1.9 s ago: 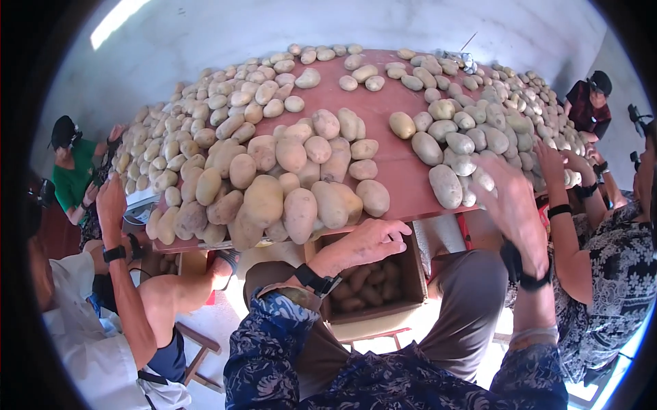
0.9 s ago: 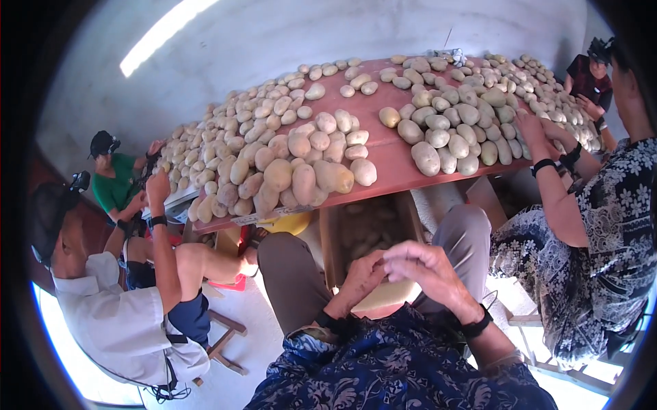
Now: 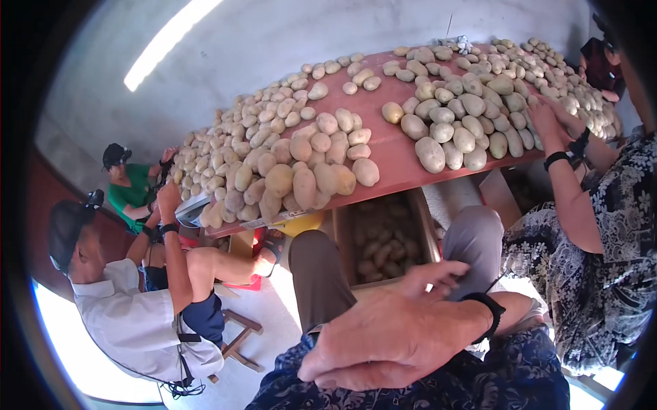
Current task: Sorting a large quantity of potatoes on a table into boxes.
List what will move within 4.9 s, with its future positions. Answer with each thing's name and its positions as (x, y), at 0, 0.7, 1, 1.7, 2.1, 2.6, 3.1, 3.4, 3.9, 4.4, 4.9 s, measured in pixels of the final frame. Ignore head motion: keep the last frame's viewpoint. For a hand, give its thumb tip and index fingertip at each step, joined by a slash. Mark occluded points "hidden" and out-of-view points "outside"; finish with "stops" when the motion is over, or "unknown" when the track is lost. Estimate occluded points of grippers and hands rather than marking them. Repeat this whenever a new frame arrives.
long pale beige potato: (325, 178) (325, 178) (325, 178) (325, 178) (325, 178) (332, 174) (339, 183) (335, 179) (339, 178) (347, 166) (408, 159)
left hand: (452, 287)/(460, 275) (460, 335)/(470, 332) (394, 280)/(405, 278) (337, 212)/(334, 193) (334, 191)/(337, 170) (342, 195)/(345, 170) (344, 200)/(343, 173) (343, 194)/(332, 162) (336, 187)/(336, 164) (331, 181)/(333, 165) (324, 177)/(327, 162)
right hand: (339, 400)/(312, 387) (352, 224)/(351, 227) (365, 231)/(367, 229) (366, 220)/(366, 218) (372, 221)/(374, 219) (361, 216)/(362, 208) (350, 199)/(347, 161) (341, 199)/(336, 157) (336, 200)/(337, 158) (345, 188)/(348, 152) (414, 186)/(400, 164)

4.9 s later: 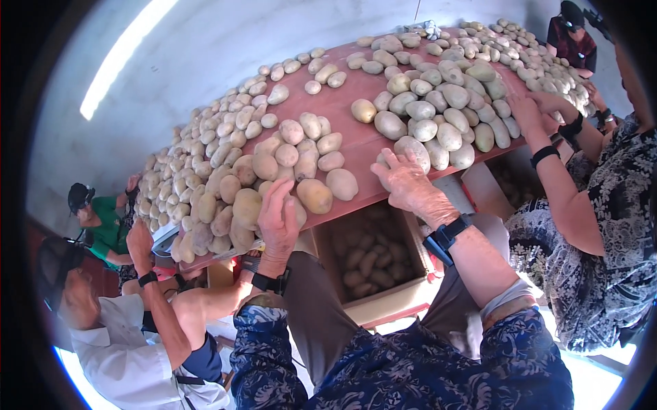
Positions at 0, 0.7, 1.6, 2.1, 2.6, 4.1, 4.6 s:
round pinkish potato: (342, 184) (342, 184) (334, 180) (356, 183) hidden (368, 181) (368, 181)
golden potato with a dark spot: (314, 196) (314, 196) (314, 196) (314, 196) (314, 196) (366, 140) (369, 138)
left hand: (290, 200)/(291, 182) (295, 203)/(295, 189) (292, 211)/(280, 182) (291, 214)/(279, 184) (294, 211)/(281, 182) (296, 212)/(271, 184) (295, 211)/(270, 182)
right hand: (394, 192)/(375, 168) (388, 179)/(378, 160) (343, 198)/(329, 177) (359, 193)/(352, 175) (347, 194)/(344, 165) (369, 143)/(367, 133) (374, 146)/(380, 127)

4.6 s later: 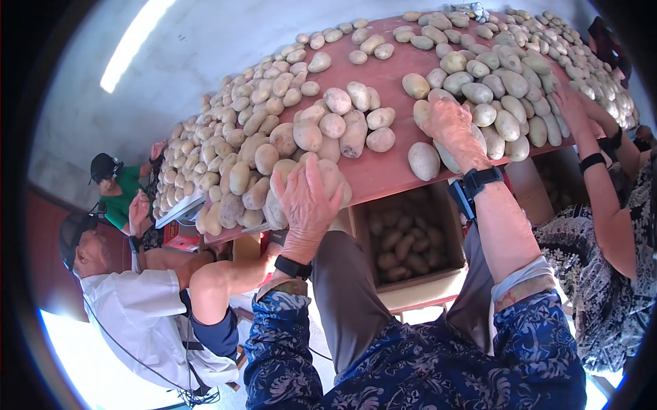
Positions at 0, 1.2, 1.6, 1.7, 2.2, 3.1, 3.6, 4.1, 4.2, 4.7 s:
long pinkish potato: (326, 172) (346, 156) (421, 97) (428, 98) (438, 105) (442, 112) stops
greenish tan oval potato: (341, 192) (341, 192) (341, 192) (341, 192) (341, 192) (330, 189) (335, 182) (345, 178) (348, 174) (444, 83)
left hand: (339, 186)/(314, 153) (348, 195)/(312, 154) (344, 196)/(317, 157) (344, 197)/(318, 158) (332, 197)/(316, 162) (311, 186)/(303, 163) (314, 187)/(306, 167) (308, 187)/(300, 169) stops
right hand: (427, 124)/(435, 105) (354, 175)/(355, 143) (415, 112)/(430, 90) (425, 113)/(438, 93) (440, 116)/(442, 102) (335, 213)/(334, 171) (340, 204)/(341, 175) (349, 193)/(348, 161) (354, 188)/(352, 158) (446, 102)/(451, 69)

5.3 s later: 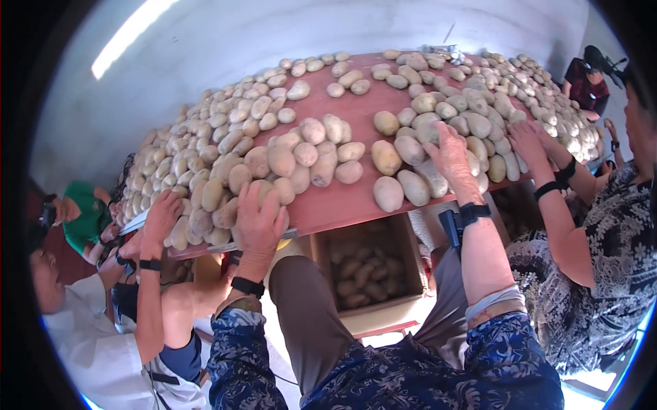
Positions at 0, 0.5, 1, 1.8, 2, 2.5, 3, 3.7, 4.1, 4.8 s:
large yellow oval potato: (261, 193) (261, 193) (261, 193) (268, 189) (270, 189) (284, 191) stops
small pale round potato: hidden hidden hidden (319, 213) (327, 210) (320, 210) (320, 210) (320, 206) (322, 208) (340, 199)
left hand: (281, 210)/(275, 192) (281, 207)/(274, 189) (283, 220)/(280, 188) (285, 222)/(282, 183) (287, 223)/(281, 183) (288, 214)/(278, 177) (288, 210)/(282, 177) (297, 206)/(288, 170) (225, 255)/(220, 238) (287, 295)/(270, 281)
right hand: (429, 147)/(436, 124) (417, 140)/(423, 114) (404, 136)/(410, 121) (328, 225)/(319, 206) (329, 223)/(323, 200) (324, 224)/(316, 199) (325, 226)/(321, 199) (322, 219)/(320, 193) (324, 220)/(318, 191) (342, 200)/(336, 179)

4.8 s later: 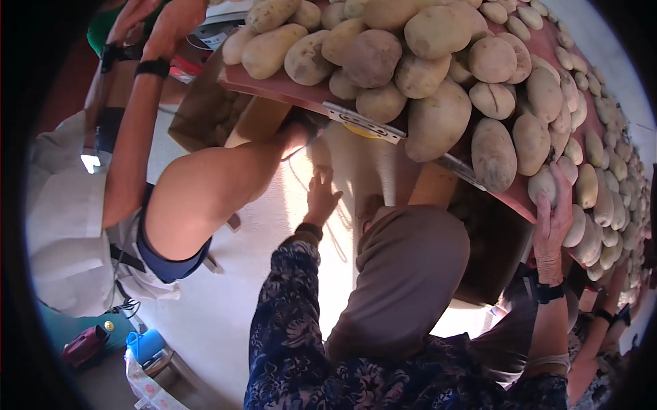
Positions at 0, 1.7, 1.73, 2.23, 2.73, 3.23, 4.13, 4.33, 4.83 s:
small pale round potato: (542, 188) (553, 204) (553, 204) (552, 200) (535, 180) (528, 170) (530, 167) (530, 168) (529, 176)
large tan speckled potato: hidden hidden hidden hidden hidden (306, 184) (630, 162) (601, 136) (585, 151)
greyish pink oval potato: hidden hidden hidden hidden hidden (277, 230) (582, 183) (551, 158) (540, 175)
left hand: (342, 194)/(333, 166) (385, 167)/(383, 158) (385, 169)/(383, 159) (383, 183)/(381, 175) (380, 185)/(377, 177) (288, 189)/(286, 166) (614, 130)/(602, 119) (574, 100)/(573, 109) (572, 121)/(566, 125)
right hand: (545, 192)/(554, 164) (549, 204)/(560, 177) (549, 204)/(560, 177) (545, 201)/(557, 176) (531, 185)/(549, 161) (522, 186)/(544, 156) (522, 191)/(548, 164) (522, 190)/(547, 166) (521, 195)/(549, 166)

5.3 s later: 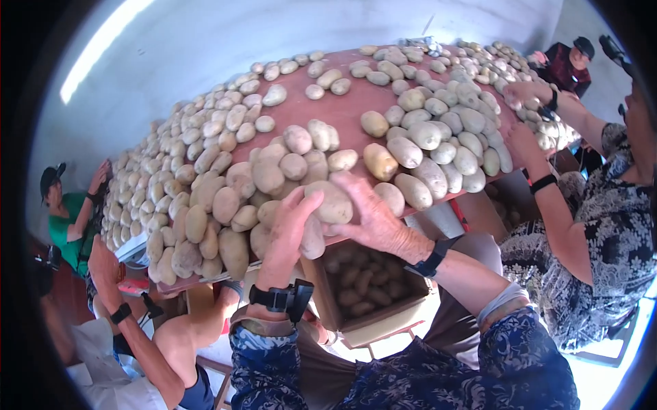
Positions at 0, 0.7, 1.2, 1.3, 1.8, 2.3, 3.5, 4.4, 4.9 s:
small pale round potato: (325, 218) (326, 219) (326, 219) (326, 219) (326, 219) (326, 219) (331, 217) (357, 139) (357, 136)
large tan speckled potato: (328, 202) (355, 213) (358, 210) (355, 208) (364, 208) stops
greyish pink oval potato: (312, 237) (311, 230) (308, 228) (308, 228) (334, 216) (383, 175) (357, 122) stops
left hand: (318, 189)/(326, 183) (309, 186)/(318, 186) (301, 186)/(309, 186) (301, 186)/(308, 185) (310, 175)/(320, 170) (316, 173)/(325, 167) (342, 231)/(338, 202) (328, 181)/(322, 174) (340, 183)/(332, 173)
right hand: (332, 229)/(336, 174) (359, 228)/(349, 196) (356, 231)/(352, 196) (353, 229)/(352, 195) (329, 244)/(326, 200) (386, 163)/(365, 162) (351, 157)/(348, 148) (360, 158)/(357, 122) (366, 148)/(361, 142)

